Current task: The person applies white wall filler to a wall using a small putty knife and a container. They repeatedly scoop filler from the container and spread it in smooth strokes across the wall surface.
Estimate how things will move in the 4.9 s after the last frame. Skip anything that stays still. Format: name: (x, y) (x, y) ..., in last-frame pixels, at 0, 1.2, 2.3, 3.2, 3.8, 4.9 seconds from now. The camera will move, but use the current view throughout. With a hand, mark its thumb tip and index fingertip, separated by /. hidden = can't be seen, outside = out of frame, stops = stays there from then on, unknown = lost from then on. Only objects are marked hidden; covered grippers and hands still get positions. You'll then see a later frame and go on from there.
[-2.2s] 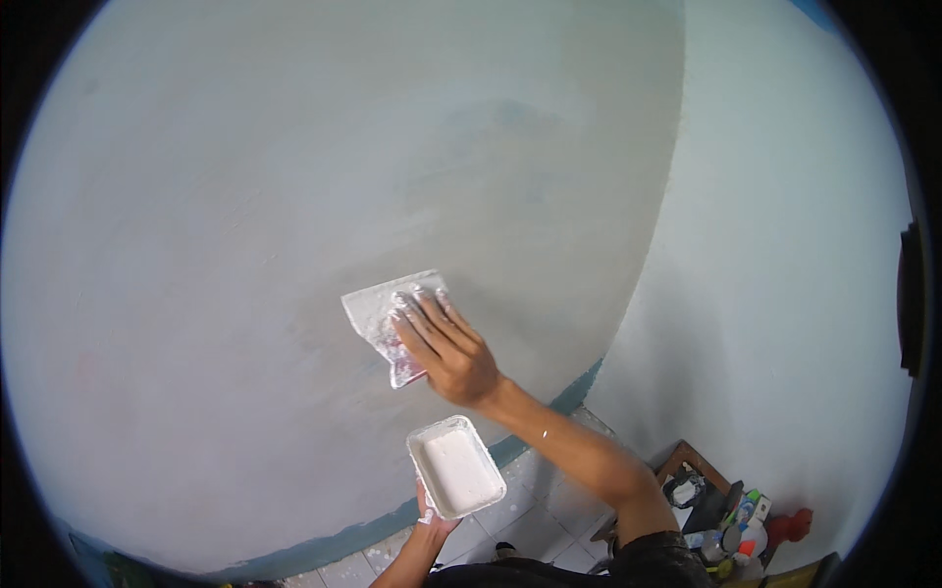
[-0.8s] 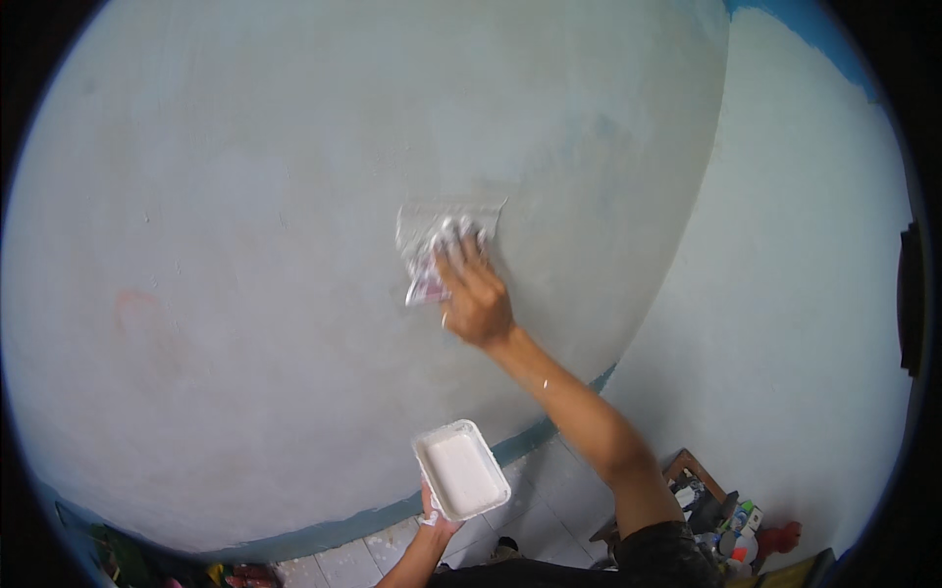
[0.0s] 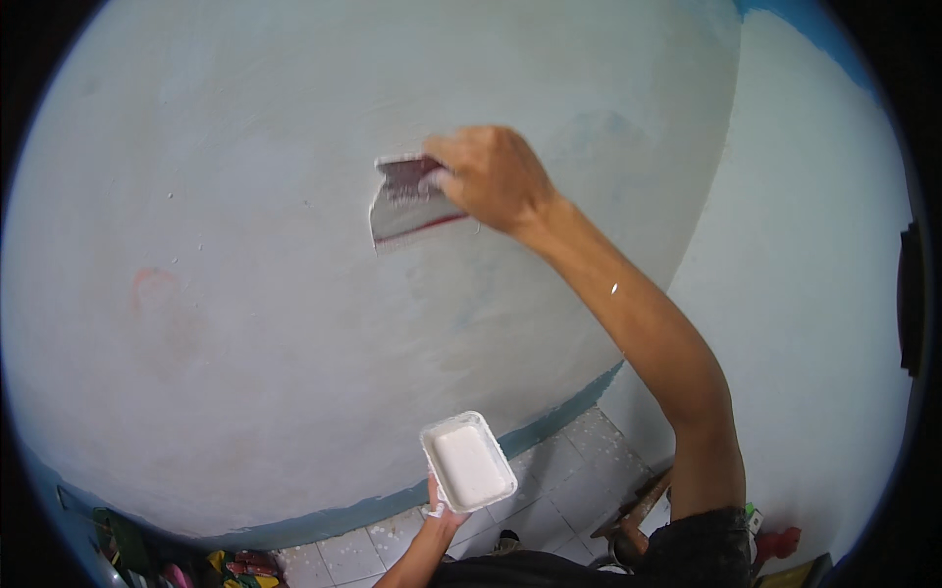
red putty knife: (412, 198) (597, 206) (517, 208) (267, 405) (660, 208) (499, 407)
rectangular container of white filler: (468, 462) (462, 463) (455, 464) (473, 448) (469, 449) (478, 436)
left hand: (440, 446)/(467, 431) (433, 451)/(456, 435) (428, 453)/(451, 439) (433, 453)/(460, 437) (434, 437)/(459, 420) (452, 425)/(479, 408)
right hand: (437, 174)/(444, 160) (608, 208)/(612, 195) (497, 244)/(517, 209) (297, 425)/(281, 382) (650, 217)/(652, 210) (505, 401)/(514, 390)

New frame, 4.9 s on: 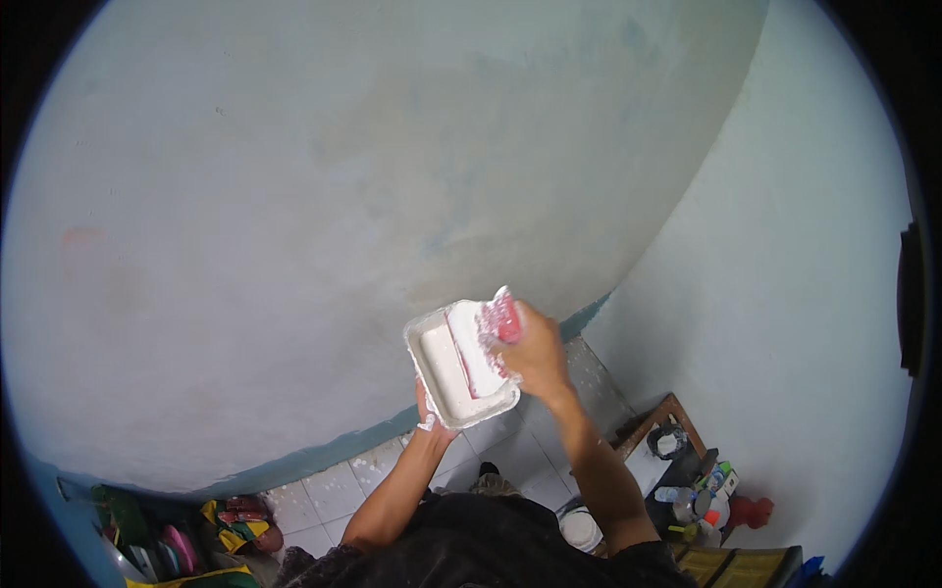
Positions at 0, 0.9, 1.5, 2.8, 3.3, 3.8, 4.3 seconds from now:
red putty knife: (480, 338) (465, 361) (479, 353) (500, 356) (466, 360) (484, 364) (511, 349)
left hand: (428, 355)/(458, 336) (439, 356)/(473, 347) (425, 358)/(464, 347) (444, 353)/(481, 344) (438, 359)/(473, 347) (444, 352)/(481, 345) (449, 353)/(481, 338)
right hand: (487, 331)/(497, 318) (470, 358)/(474, 337) (486, 353)/(496, 339) (505, 357)/(508, 336) (469, 365)/(478, 350) (494, 362)/(497, 343) (516, 351)/(522, 332)

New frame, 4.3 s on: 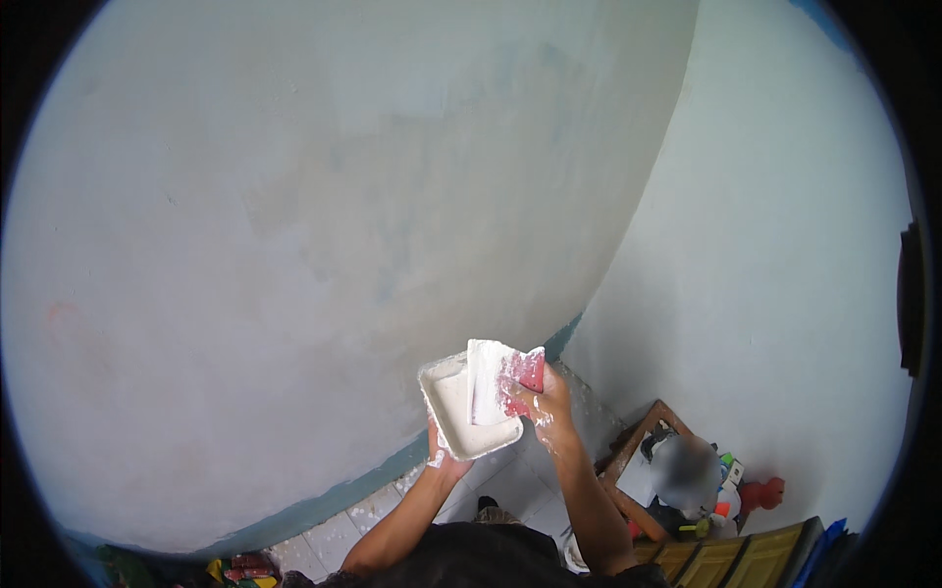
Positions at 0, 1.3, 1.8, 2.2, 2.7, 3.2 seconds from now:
red putty knife: (503, 381) (501, 348) (489, 220) (453, 275) (349, 292) (579, 261)
rectangular container of white filler: (468, 407) (451, 433) (451, 436) (450, 436) stops
left hand: (442, 392)/(471, 375) (421, 430)/(443, 415) stops
right hand: (509, 382)/(512, 363) (525, 362)/(521, 338) (466, 248)/(470, 239) (448, 306)/(452, 284) (356, 325)/(365, 295) (582, 263)/(584, 255)

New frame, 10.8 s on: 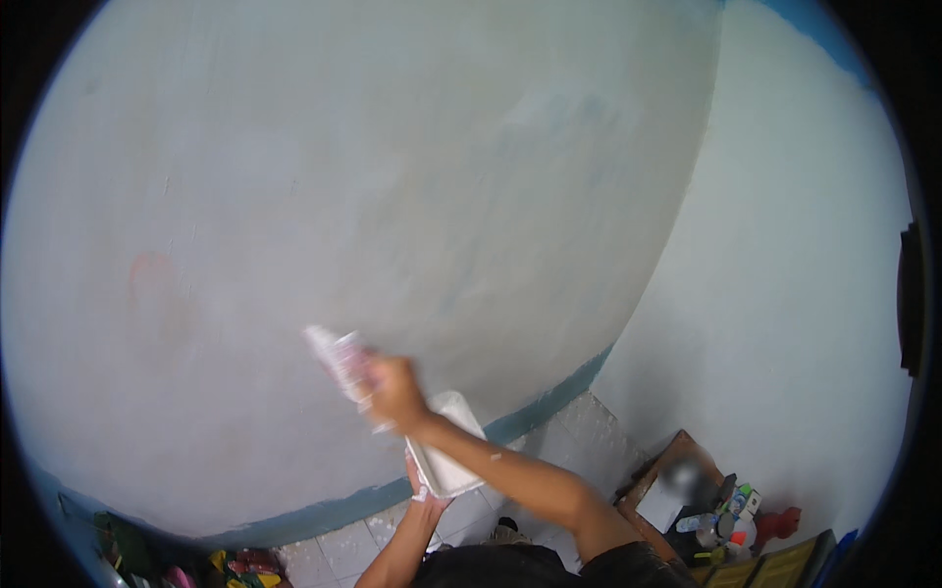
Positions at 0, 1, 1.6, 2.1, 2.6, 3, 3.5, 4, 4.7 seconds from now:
red putty knife: (341, 363) (464, 437) (467, 441) (486, 429) (499, 416) (492, 367) (502, 48) (395, 132) (530, 183)
rectangular container of white filler: hidden (469, 444) (459, 453) (451, 449) stops
right hand: (352, 369)/(354, 362) (465, 442)/(475, 423) (474, 442)/(476, 427) (491, 431)/(496, 415) (516, 420)/(509, 409) (502, 398)/(515, 373) (482, 64)/(490, 65) (394, 162)/(398, 152) (543, 152)/(538, 160)

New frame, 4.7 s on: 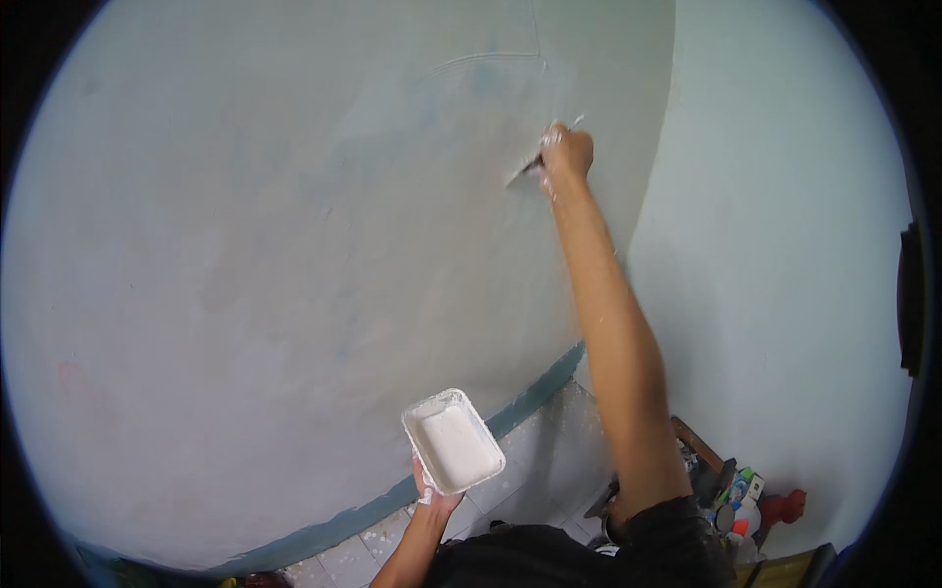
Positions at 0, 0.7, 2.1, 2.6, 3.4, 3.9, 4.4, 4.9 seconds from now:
red putty knife: (536, 159) (212, 117) (267, 302) (627, 55) (351, 188) (493, 174) (178, 330) (551, 126)
right hand: (550, 128)/(544, 136) (188, 172)/(217, 95) (288, 328)/(266, 286) (636, 53)/(628, 57) (367, 254)/(338, 201) (504, 213)/(491, 170) (213, 357)/(201, 306) (558, 159)/(546, 128)

